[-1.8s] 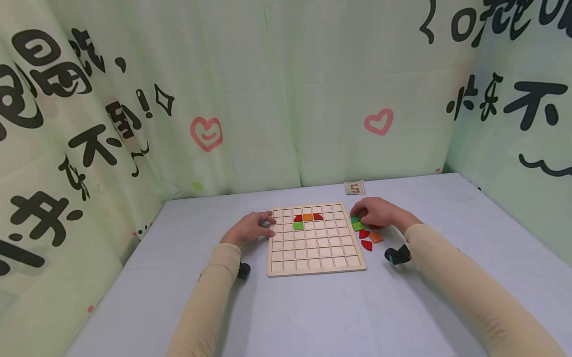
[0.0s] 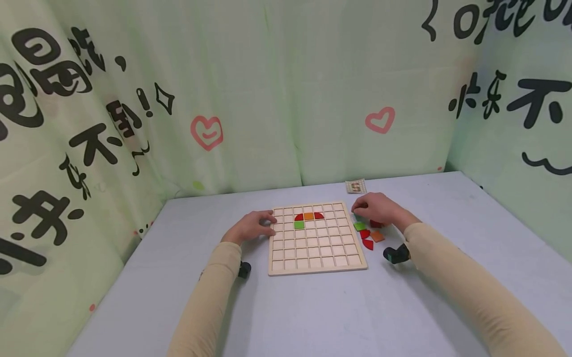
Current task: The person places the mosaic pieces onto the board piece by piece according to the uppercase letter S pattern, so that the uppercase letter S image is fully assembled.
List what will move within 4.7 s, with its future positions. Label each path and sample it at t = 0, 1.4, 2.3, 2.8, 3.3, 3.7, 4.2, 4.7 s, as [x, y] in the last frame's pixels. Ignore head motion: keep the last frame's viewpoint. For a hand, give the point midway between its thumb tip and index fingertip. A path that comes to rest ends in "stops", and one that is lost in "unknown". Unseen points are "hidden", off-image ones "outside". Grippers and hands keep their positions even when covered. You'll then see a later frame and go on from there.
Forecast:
dark green quarter-circle tile: [359, 218] [354, 215] [343, 210] [314, 227] [302, 231] stops
right hand: [360, 213] [358, 215] [349, 211] [321, 227] [309, 231] stops

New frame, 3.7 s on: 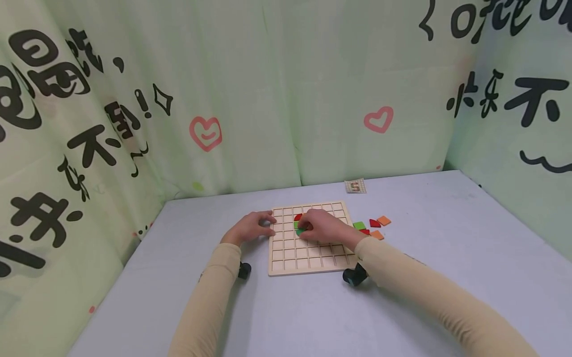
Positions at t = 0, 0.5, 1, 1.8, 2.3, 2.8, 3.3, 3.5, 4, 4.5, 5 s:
orange square tile: [383, 220] [383, 220] [383, 220] [383, 220] [384, 220] [384, 220] [384, 220] [383, 220] [377, 213] [373, 214] [367, 211]
right hand: [307, 232] [306, 233] [307, 232] [309, 229] [335, 216] [370, 214] [386, 222] [384, 221] [380, 215] [376, 214] [370, 211]

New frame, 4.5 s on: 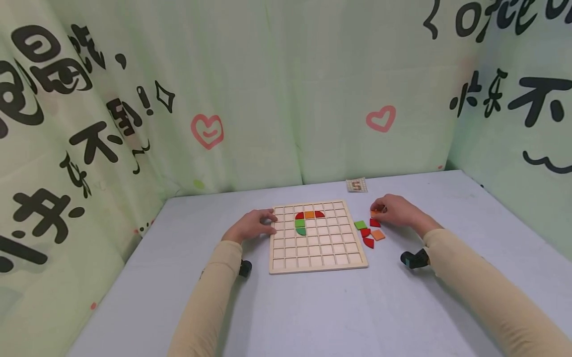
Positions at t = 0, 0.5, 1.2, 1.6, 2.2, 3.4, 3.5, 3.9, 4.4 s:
orange square tile: [374, 213] [368, 210] [333, 220] [322, 225] [315, 229] stops
right hand: [378, 214] [371, 210] [338, 220] [327, 224] [319, 228] [317, 229] [317, 229] [317, 229] [328, 221]

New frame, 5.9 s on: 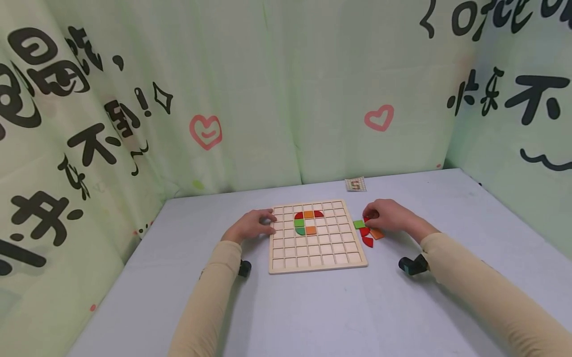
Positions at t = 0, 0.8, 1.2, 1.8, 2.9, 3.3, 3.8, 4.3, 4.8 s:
red quarter-circle tile: [368, 217] [359, 214] [351, 216] [337, 223] [322, 228] stops
right hand: [370, 220] [362, 217] [353, 218] [340, 224] [327, 228] [326, 228] [326, 229] [325, 229] [340, 223]

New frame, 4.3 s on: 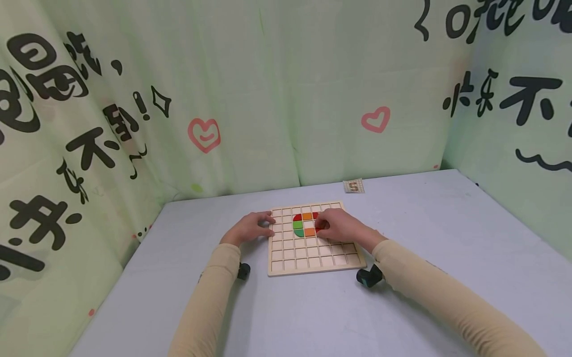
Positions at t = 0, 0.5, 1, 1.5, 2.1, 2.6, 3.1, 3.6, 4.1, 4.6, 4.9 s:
light green square tile: [357, 226] [357, 226] [357, 226] [357, 225] [360, 220] [360, 219] [360, 218] [358, 217] [356, 218] [346, 220] [334, 227]
right hand: [323, 230] [338, 224] [363, 223] [363, 224] [365, 219] [365, 218] [364, 217] [362, 217] [359, 217] [350, 219] [339, 226]

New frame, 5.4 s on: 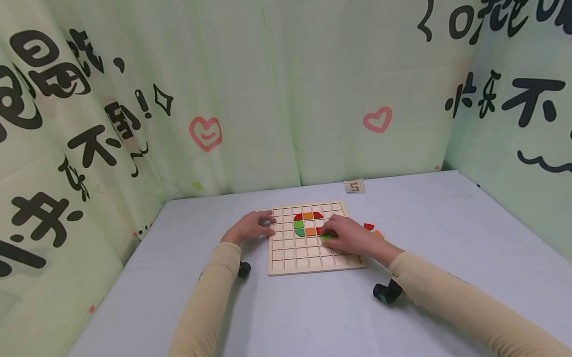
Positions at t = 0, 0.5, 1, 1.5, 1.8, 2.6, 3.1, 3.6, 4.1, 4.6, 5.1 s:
red quarter-circle tile: [368, 226] [368, 226] [368, 226] hidden hidden [368, 226] [365, 225] [365, 225] [363, 225] [351, 226] [331, 242]
right hand: [329, 238] [327, 239] [328, 239] [337, 234] [351, 229] [372, 226] [367, 226] [367, 226] [365, 226] [354, 228] [335, 243]

